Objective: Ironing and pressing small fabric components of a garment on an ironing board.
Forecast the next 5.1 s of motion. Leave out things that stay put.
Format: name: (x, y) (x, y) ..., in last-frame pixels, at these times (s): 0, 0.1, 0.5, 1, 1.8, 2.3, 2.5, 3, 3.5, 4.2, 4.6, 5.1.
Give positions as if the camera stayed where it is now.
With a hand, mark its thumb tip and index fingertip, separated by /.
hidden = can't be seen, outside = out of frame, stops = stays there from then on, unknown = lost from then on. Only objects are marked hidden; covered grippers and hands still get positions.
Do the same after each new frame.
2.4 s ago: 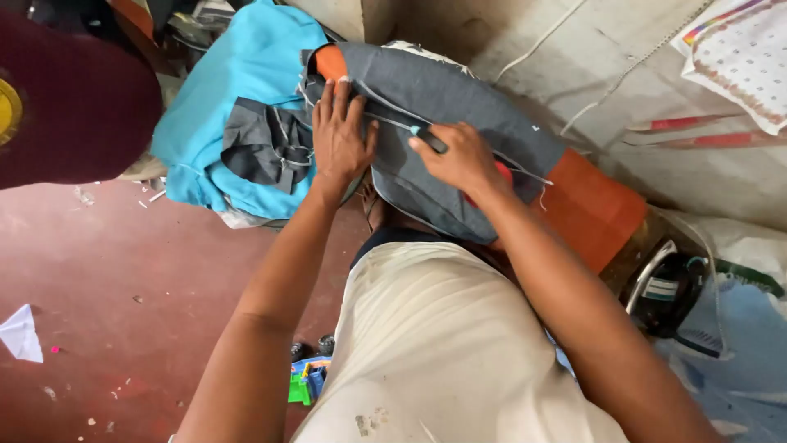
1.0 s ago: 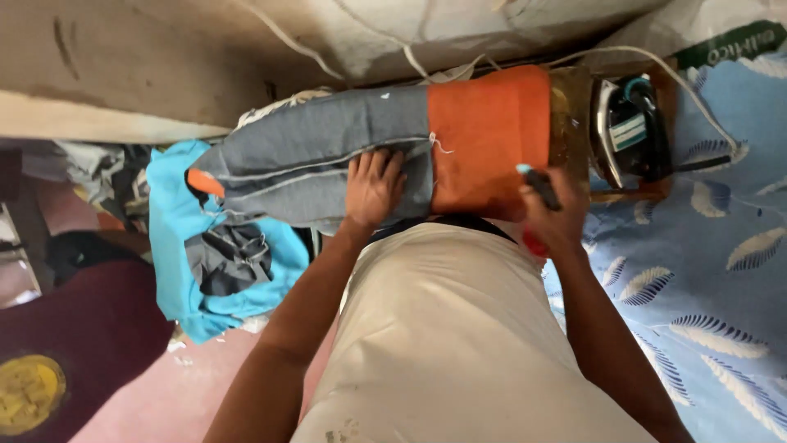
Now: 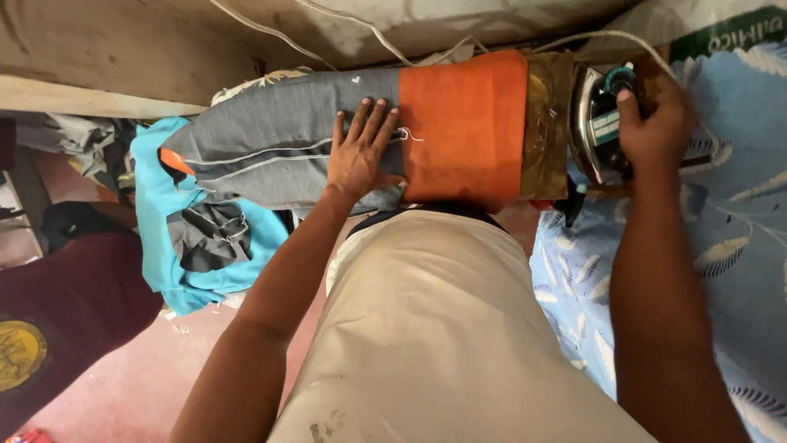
black and silver electric iron: (611, 123) (613, 122) (618, 123) (451, 151) (423, 147) (383, 141) (371, 142) (410, 153) (398, 152) (352, 139) (387, 146) (350, 142)
left hand: (400, 185)/(394, 111) (400, 185)/(394, 115) (402, 186)/(382, 144) (401, 190)/(385, 151) (353, 161)/(355, 146) (294, 156)/(278, 143) (283, 162)/(262, 148) (317, 165)/(313, 145) (329, 165)/(322, 144) (245, 151)/(232, 141) (214, 158)/(179, 159) (204, 157)/(182, 145)
right hand: (626, 92)/(648, 78) (625, 90)/(622, 100) (613, 92)/(618, 102) (416, 165)/(420, 145) (381, 157)/(386, 135) (340, 150)/(353, 130) (329, 153)/(336, 131) (366, 161)/(366, 139) (354, 168)/(362, 139) (319, 142)/(333, 127) (352, 159)/(363, 139) (308, 159)/(321, 140)

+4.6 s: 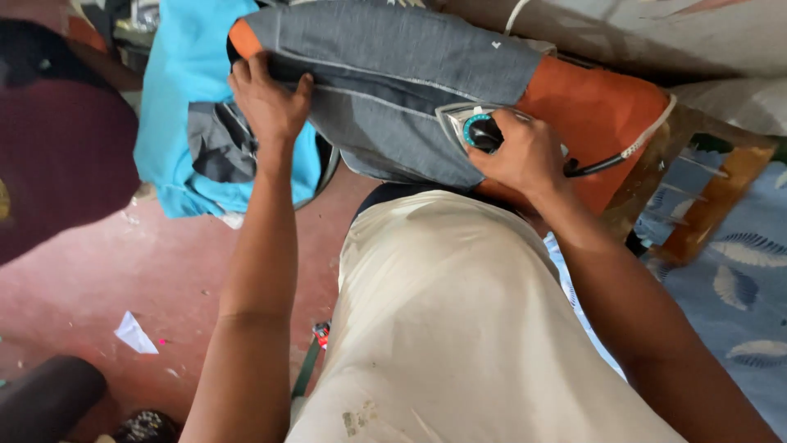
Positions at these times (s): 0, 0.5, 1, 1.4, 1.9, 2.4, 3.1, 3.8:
black and silver electric iron: (498, 138) (462, 115) (429, 96) (392, 79) (498, 125) (493, 122) (457, 99) (442, 100)
left hand: (310, 74)/(270, 59) (306, 70)/(285, 45) (304, 66)/(273, 5) (278, 54)/(235, 7) (404, 119)/(397, 80) (407, 122)/(393, 82) (326, 65)/(267, 38) (328, 71)/outside
right hand: (474, 143)/(496, 126) (427, 123)/(449, 108) (388, 108)/(405, 85) (354, 95)/(363, 67) (472, 140)/(488, 110) (469, 133)/(482, 108) (428, 110)/(443, 89) (412, 112)/(430, 97)

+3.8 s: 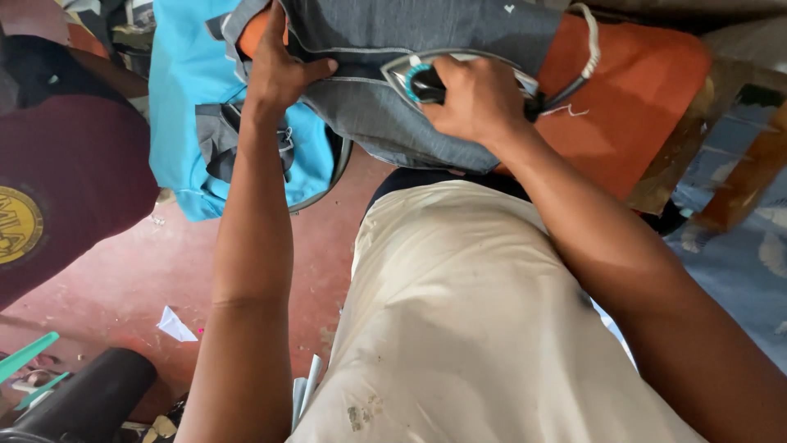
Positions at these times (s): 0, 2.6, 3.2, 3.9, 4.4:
black and silver electric iron: (457, 84) hidden (418, 83) (427, 67) (329, 34)
left hand: (334, 64)/outside (232, 98)/(197, 80) (348, 62)/(308, 30) (335, 53)/(279, 34) (291, 71)/(251, 67)

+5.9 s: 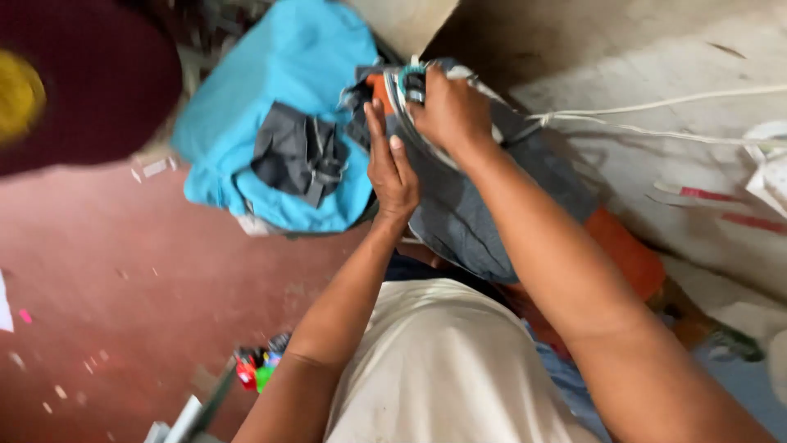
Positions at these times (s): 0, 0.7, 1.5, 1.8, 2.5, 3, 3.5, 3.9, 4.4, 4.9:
black and silver electric iron: (428, 108) (505, 170) (508, 157) (599, 240) (578, 236) (535, 196) (592, 254) (639, 322) (689, 391) (673, 370)
gray garment with white embroidery: (480, 178) (480, 178) (480, 178) (480, 178) (480, 178) (480, 178) (480, 178) (480, 178) (468, 179) (420, 127)
left hand: (393, 141)/(367, 110) (437, 128)/(433, 91) (441, 111)/(430, 73) (485, 151)/(459, 96) (490, 191)/(499, 162) (454, 161)/(450, 126) (446, 152)/(428, 114) (397, 156)/(368, 135) (419, 206)/(418, 207) (304, 70)/(295, 60)
right hand: (407, 106)/(432, 90) (480, 168)/(505, 160) (472, 157)/(483, 141) (567, 234)/(589, 232) (545, 228)/(568, 211) (507, 189)/(534, 178) (559, 237)/(578, 231) (615, 303)/(631, 296) (681, 363)/(707, 375) (667, 339)/(695, 342)

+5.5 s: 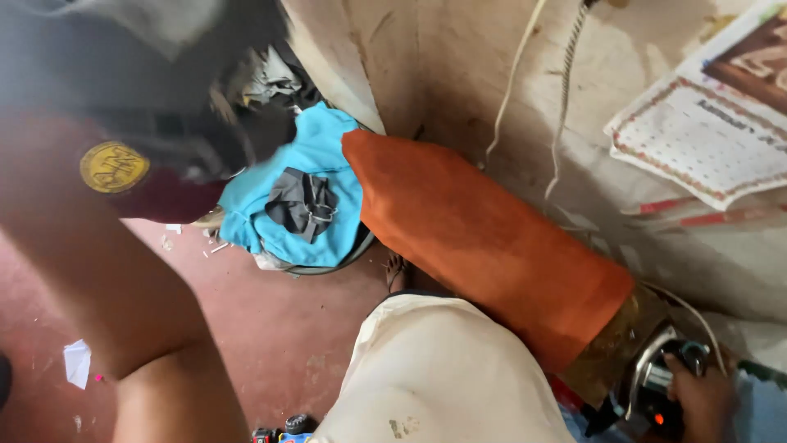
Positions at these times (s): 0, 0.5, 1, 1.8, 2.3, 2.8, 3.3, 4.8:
black and silver electric iron: (664, 384) (655, 354) stops
gray garment with white embroidery: hidden hidden (308, 201) (369, 222) (297, 191) (236, 78) (337, 143) (317, 122)
right hand: (666, 354)/(701, 349) (498, 250)/(518, 206) (375, 225)/(385, 232) (365, 203)/(365, 195) (332, 179)/(332, 151) (296, 44)/(266, 23) (424, 137)/(409, 131) (381, 125)/(378, 118)

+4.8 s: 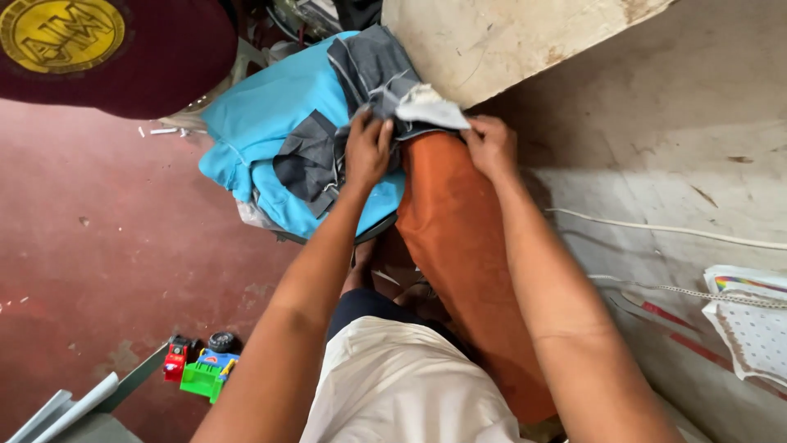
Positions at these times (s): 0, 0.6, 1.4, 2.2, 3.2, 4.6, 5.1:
gray garment with white embroidery: (387, 89) (408, 126) (414, 114) (424, 136) (421, 126) (439, 120) (430, 156)
left hand: (388, 123)/(386, 127) (397, 191)/(398, 188) (414, 169)/(406, 163) (439, 226)/(439, 220) (438, 205)/(433, 193) (447, 180)/(475, 164) (459, 198)/(480, 173)
right hand: (464, 130)/(464, 120) (526, 184)/(516, 173) (533, 164)/(524, 154) (541, 186)/(531, 177) (501, 167)/(497, 170) (426, 199)/(423, 197) (454, 215)/(464, 208)

